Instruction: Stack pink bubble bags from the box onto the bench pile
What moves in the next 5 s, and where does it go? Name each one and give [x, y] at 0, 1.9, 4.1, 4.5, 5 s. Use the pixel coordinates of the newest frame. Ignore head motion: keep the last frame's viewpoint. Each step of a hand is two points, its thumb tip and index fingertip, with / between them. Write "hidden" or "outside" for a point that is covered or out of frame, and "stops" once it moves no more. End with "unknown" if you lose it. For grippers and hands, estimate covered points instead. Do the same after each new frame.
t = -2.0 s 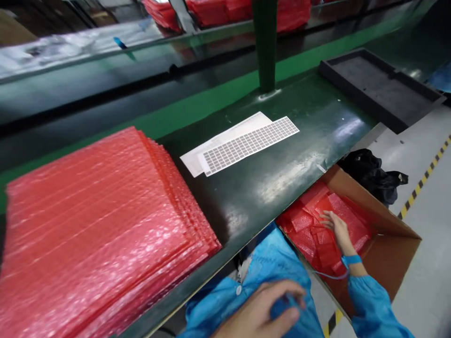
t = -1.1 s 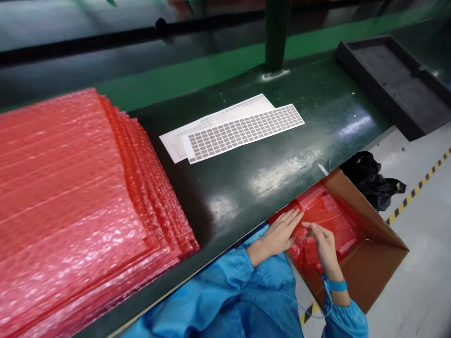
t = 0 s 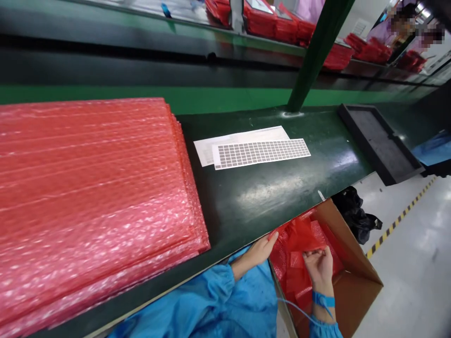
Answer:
bunch of pink bubble bags: [297, 236] [285, 241] [291, 246] stops
right hand: [319, 242]/[319, 254] [312, 228]/[306, 227] [318, 233]/[314, 248] [318, 233]/[311, 245] [304, 231]/[302, 233]

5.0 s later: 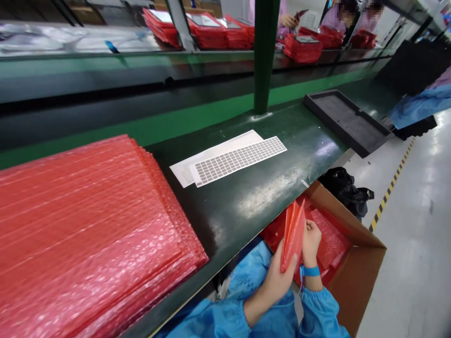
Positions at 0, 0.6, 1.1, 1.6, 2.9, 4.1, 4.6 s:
bunch of pink bubble bags: [293, 237] [275, 238] [277, 240] [284, 231] [278, 241] [284, 236] [284, 234]
left hand: [295, 255]/[288, 237] [258, 245]/[257, 247] [261, 246]/[261, 243] [278, 251]/[278, 233] [260, 240]/[260, 242] unknown
right hand: [300, 219]/[300, 222] [303, 249]/[307, 250] [304, 246]/[307, 246] [318, 232]/[320, 247] [301, 237]/[304, 235] [285, 268]/[283, 266] [284, 252]/[286, 241]

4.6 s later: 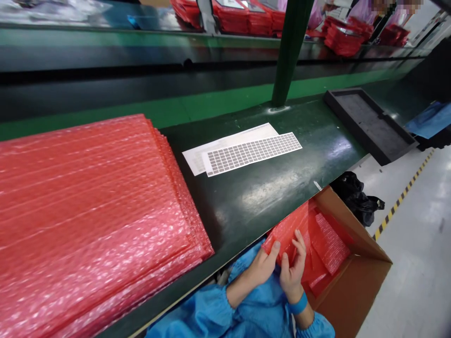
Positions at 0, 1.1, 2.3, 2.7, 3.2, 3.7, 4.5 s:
bunch of pink bubble bags: [290, 236] [283, 233] [291, 227] [288, 237] [296, 240] [297, 244] [291, 237]
left hand: [279, 241]/[287, 235] [273, 238]/[272, 243] [281, 239]/[281, 232] [287, 249]/[287, 234] [287, 251]/[291, 242] [287, 279]/[296, 245] [288, 242]/[286, 236]
right hand: [287, 253]/[291, 243] [308, 236]/[309, 236] [287, 239]/[289, 228] [302, 228]/[307, 217] [323, 221]/[319, 223] [321, 216]/[313, 219] [314, 217]/[309, 217]

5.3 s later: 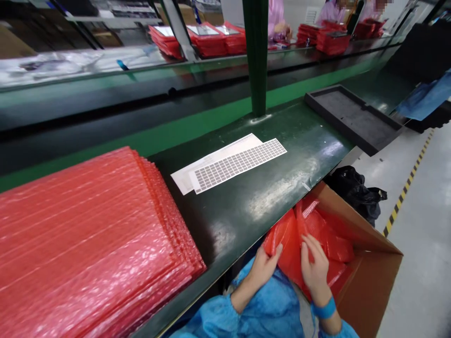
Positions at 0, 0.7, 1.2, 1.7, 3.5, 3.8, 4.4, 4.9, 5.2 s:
left hand: [281, 244]/[283, 236] [279, 257]/[278, 244] [259, 245]/[260, 249] [265, 245]/[266, 243] [266, 243]/[267, 235] [266, 243]/[268, 236] [269, 245]/[272, 237] [271, 241]/[275, 233] [279, 244]/[280, 228]
right hand: [303, 246]/[300, 237] [278, 255]/[276, 251] [304, 216]/[303, 217] [318, 215]/[316, 217] [307, 231]/[302, 231] [313, 235]/[312, 235] [315, 231]/[314, 232] [331, 222]/[329, 223] [324, 240]/[324, 236]

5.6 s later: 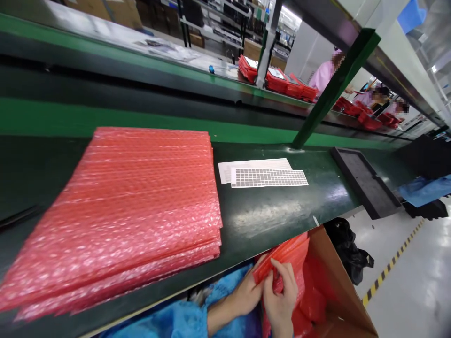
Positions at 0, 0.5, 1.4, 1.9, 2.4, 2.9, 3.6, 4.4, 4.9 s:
bunch of pink bubble bags: [285, 268] [291, 268] [268, 277] [270, 277] [274, 276] [286, 270] [292, 274] [252, 280] [172, 164]
right hand: [275, 272]/[270, 263] [271, 286]/[270, 268] [291, 273]/[289, 274] [294, 271]/[294, 273] [311, 289]/[313, 290] [269, 290]/[296, 267] [282, 312]/[290, 284] [302, 228]/[302, 202] [187, 112]/[189, 126]

